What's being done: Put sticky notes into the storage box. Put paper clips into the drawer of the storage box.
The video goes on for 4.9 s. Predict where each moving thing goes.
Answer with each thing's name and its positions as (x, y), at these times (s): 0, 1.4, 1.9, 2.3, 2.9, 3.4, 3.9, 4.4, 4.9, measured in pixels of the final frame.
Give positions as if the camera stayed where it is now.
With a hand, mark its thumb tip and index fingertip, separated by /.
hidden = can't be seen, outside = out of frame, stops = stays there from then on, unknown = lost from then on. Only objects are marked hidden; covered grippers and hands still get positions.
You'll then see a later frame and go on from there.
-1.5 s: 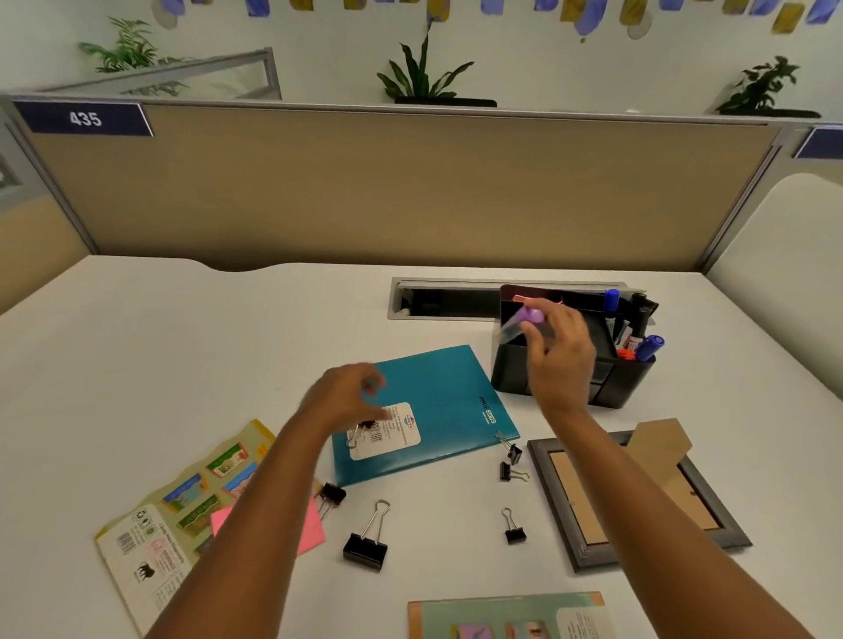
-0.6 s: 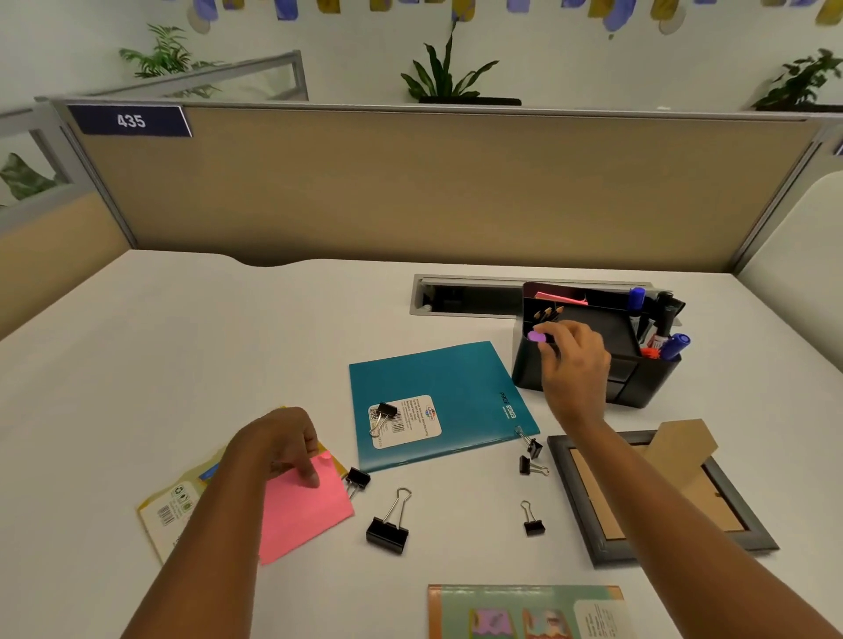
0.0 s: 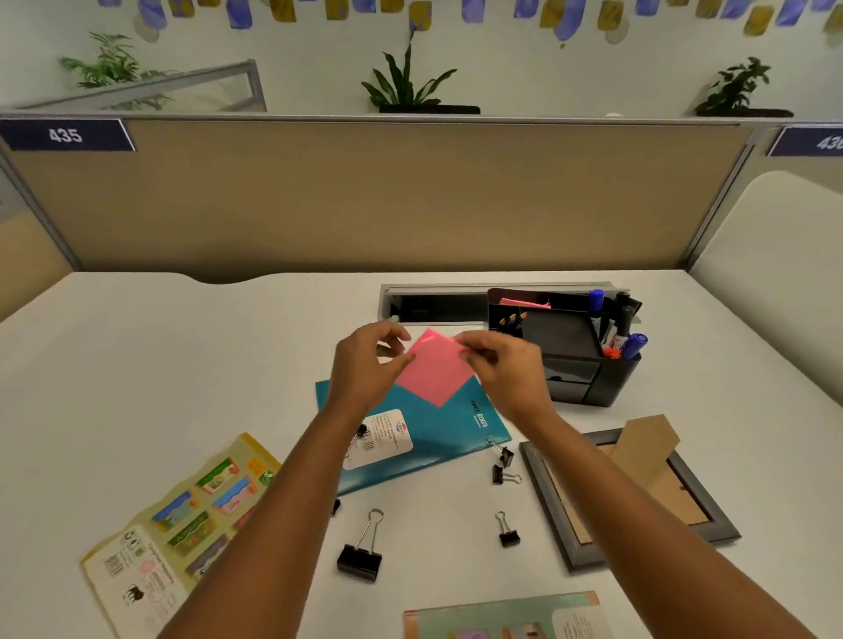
pink sticky note pad: (435, 368) (523, 295) (499, 299) (526, 301) stops
translucent organizer drawer: (569, 370) (548, 365) (542, 367) (558, 370) (558, 370) (558, 369) (563, 391) stops
black binder clip: hidden (617, 493) (617, 493) (617, 493) hidden hidden hidden (636, 488) (633, 435)
left hand: (413, 355)/(406, 338) (473, 382)/(500, 334) (472, 379)/(499, 331) (471, 384)/(502, 336) (483, 384)/(500, 341) (480, 380)/(501, 337) (475, 378)/(498, 341) (508, 443)/(513, 411) (501, 446)/(501, 445)
right hand: (464, 348)/(455, 333) (548, 285)/(537, 278) (501, 284)/(490, 282) (552, 293)/(545, 278) (573, 402)/(573, 377) (554, 381)/(546, 378) (560, 426)/(556, 415) (604, 479)/(614, 457) (605, 422)/(609, 412)

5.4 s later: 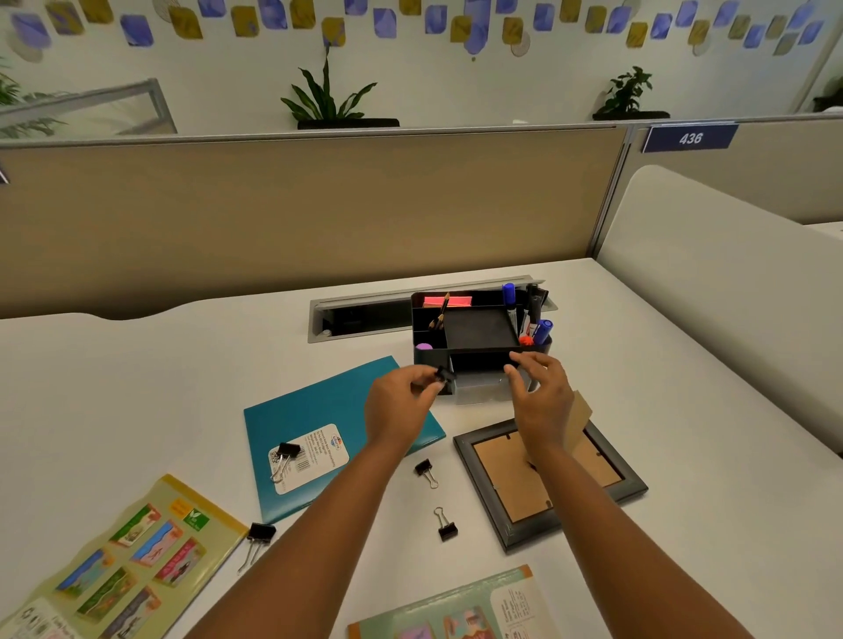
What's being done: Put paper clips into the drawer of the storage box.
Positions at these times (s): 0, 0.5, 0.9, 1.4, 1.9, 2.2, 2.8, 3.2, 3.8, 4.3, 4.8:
black binder clip: (287, 452) (287, 452) (287, 452) hidden hidden hidden hidden hidden hidden (425, 380) (479, 376)
small black binder clip: (444, 375) (473, 382) hidden hidden hidden hidden hidden hidden hidden hidden hidden
small black binder clip: (424, 469) (424, 469) (424, 469) (424, 469) (430, 463) (459, 383) (486, 361) hidden hidden hidden hidden
small black binder clip: (447, 530) (447, 530) (447, 530) (442, 481) hidden hidden hidden hidden hidden hidden hidden
black binder clip: (519, 395) (496, 380) hidden hidden hidden hidden hidden hidden hidden hidden hidden
left hand: (437, 378)/(430, 365) (464, 366)/(459, 352) (429, 377)/(427, 365) (312, 427)/(291, 414) (315, 442)/(300, 432) (320, 439)/(305, 429) (323, 438)/(305, 431) (331, 427)/(318, 422) (389, 373)/(381, 368) (423, 373)/(421, 365) (304, 498)/(292, 486)
right hand: (509, 366)/(515, 350) (531, 377)/(534, 360) (433, 485)/(437, 467) (428, 475)/(420, 436) (432, 469)/(423, 454) (459, 384)/(455, 380) (487, 365)/(483, 348) (484, 373)/(469, 363) (474, 366)/(463, 352) (428, 381)/(429, 373) (493, 371)/(484, 358)

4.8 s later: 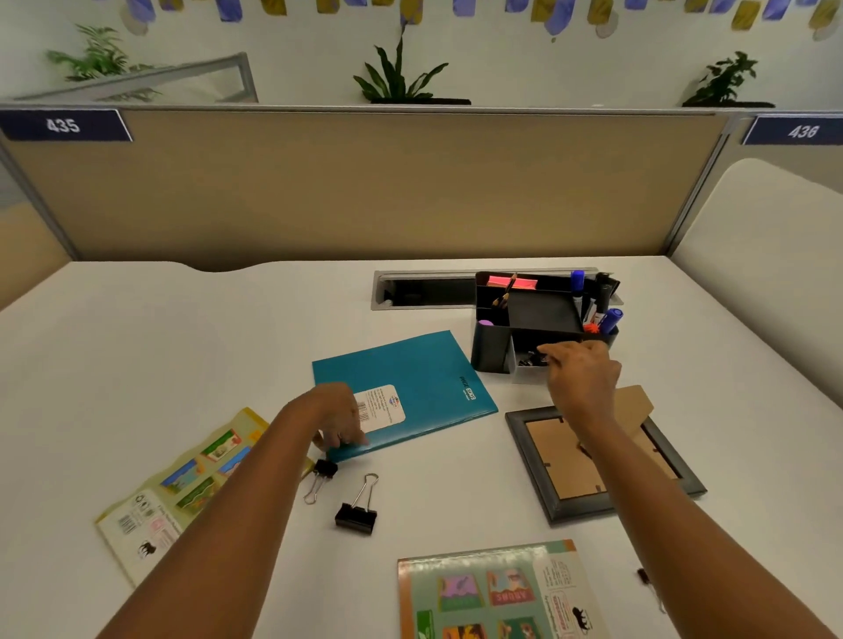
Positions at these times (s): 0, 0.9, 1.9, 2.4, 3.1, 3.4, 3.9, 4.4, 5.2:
black binder clip: (324, 470) (320, 471) (399, 399) (429, 391) (540, 346) hidden hidden hidden hidden
large black binder clip: (356, 516) (378, 501) (552, 349) (548, 355) hidden hidden hidden hidden hidden
black binder clip: (644, 577) (644, 577) (644, 577) (644, 577) (644, 577) (644, 577) (644, 577) (647, 564) (544, 365)
left hand: (366, 444)/(355, 433) (343, 472)/(322, 431) (411, 394)/(403, 385) (436, 384)/(426, 377) (515, 368)/(508, 352) (520, 410)/(528, 351) (513, 401)/(527, 353) (507, 400)/(525, 351) (489, 378)/(515, 336)
right hand: (555, 353)/(546, 340) (378, 499)/(370, 474) (553, 339)/(556, 334) (565, 359)/(559, 341) (556, 360)/(554, 349) (581, 356)/(578, 345) (618, 451)/(626, 447) (625, 560)/(637, 544) (551, 359)/(552, 353)

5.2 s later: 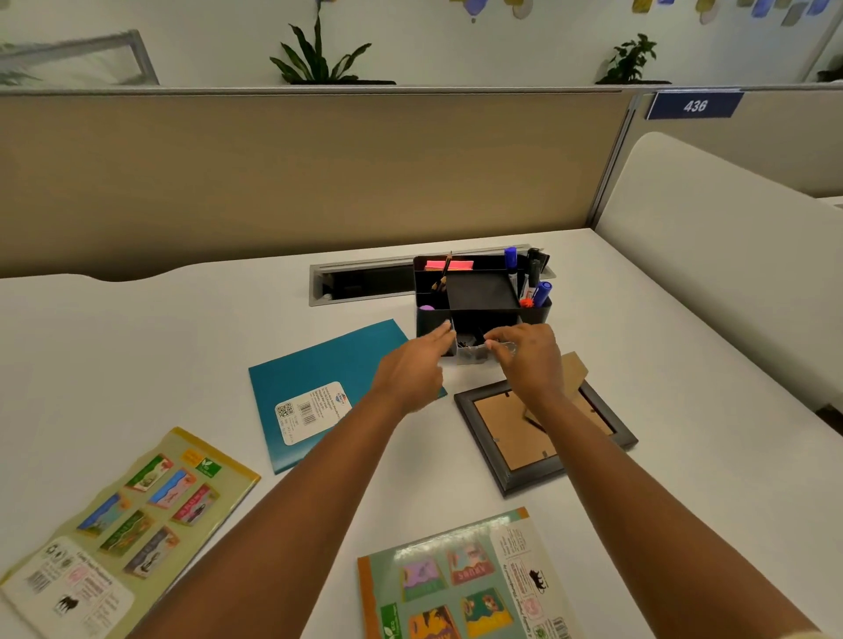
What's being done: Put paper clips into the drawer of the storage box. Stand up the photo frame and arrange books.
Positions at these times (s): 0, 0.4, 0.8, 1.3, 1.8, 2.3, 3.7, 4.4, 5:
clear tube with purple cap: (427, 308) (427, 308) (427, 308) (427, 308) (427, 308) (423, 303) (181, 312) hidden hidden
pink sticky note pad: (449, 265) (449, 265) (449, 265) (449, 265) (449, 265) (446, 259) (207, 262) (222, 238) (227, 239)
black desk organizer: (482, 304) (482, 304) (482, 304) (482, 304) (482, 304) (479, 298) (237, 297) (248, 272) (252, 275)
translucent organizer drawer: (482, 344) (485, 342) (478, 335) (473, 326) (482, 322) (483, 317) (239, 317) (251, 288) (252, 287)
left hand: (433, 364)/(454, 319) (414, 354)/(426, 299) (408, 345)/(427, 295) (410, 344)/(430, 294) (423, 306)/(404, 305) (436, 297)/(417, 302) (167, 305)/(171, 312) (189, 276)/(189, 284) (379, 346)/(362, 335)
right hand: (491, 338)/(492, 332) (478, 350)/(489, 305) (482, 340)/(481, 301) (477, 309)/(489, 299) (559, 285)/(547, 300) (545, 296)/(536, 301) (299, 286)/(291, 282) (309, 262)/(306, 258) (438, 320)/(454, 313)

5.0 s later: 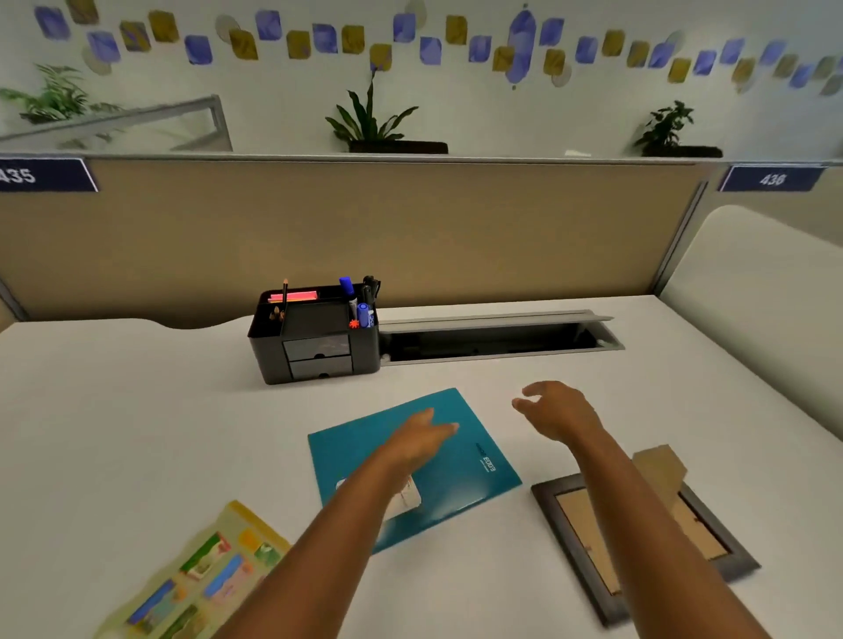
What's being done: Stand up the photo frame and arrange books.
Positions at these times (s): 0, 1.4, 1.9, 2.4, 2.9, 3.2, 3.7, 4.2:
black photo frame: (641, 535) (628, 429) (638, 382) (657, 364) stops
teal notebook: (411, 466) (411, 466) (411, 466) (411, 466) (411, 466) (411, 466) (408, 522) (423, 456)
left hand: (453, 425)/(430, 408) (610, 417)/(579, 407) (627, 357)/(605, 359) (580, 409)/(579, 404) (548, 427)/(523, 404) (526, 485)/(465, 437) (512, 471)/(493, 476) (366, 322)/(359, 327)
right hand: (514, 398)/(527, 390) (674, 445)/(665, 410) (658, 418)/(652, 392) (664, 387)/(660, 378) (666, 381)/(659, 380) (678, 458)/(697, 454) outside/(514, 617) outside

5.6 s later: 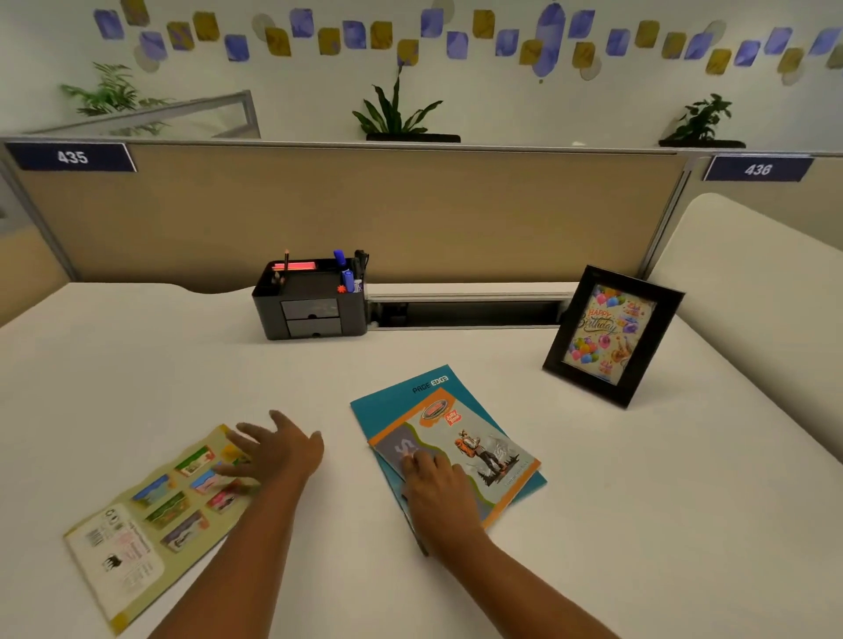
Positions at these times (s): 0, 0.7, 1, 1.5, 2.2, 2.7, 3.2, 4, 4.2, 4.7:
teal notebook: (441, 451) (441, 451) (441, 451) (441, 451) (441, 451) (451, 415) (449, 372) (444, 371) stops
green and orange notebook: (454, 464) (467, 504) (467, 504) (467, 504) (467, 504) (384, 410) hidden hidden hidden hidden
yellow and blue notebook: (169, 516) (217, 465) (292, 371) (417, 398) (465, 452) (446, 438) (436, 409) (429, 411) (435, 415) (442, 414)
left hand: (315, 430)/(268, 409) (282, 453)/(272, 416) (259, 350)/(265, 335) (374, 370)/(383, 358) (398, 433)/(386, 447) (412, 407)/(401, 409) (418, 387)/(402, 372) (408, 388)/(395, 373) (418, 375)/(407, 372) (388, 379)/(401, 385)
right hand: (401, 526)/(406, 497) (426, 464)/(441, 430) (438, 425)/(443, 405) (490, 399)/(500, 383) (489, 437)/(510, 429) (485, 422)/(491, 411) (483, 414)/(516, 392) (492, 425)/(519, 400) (496, 424)/(493, 409) (482, 397)/(482, 398)

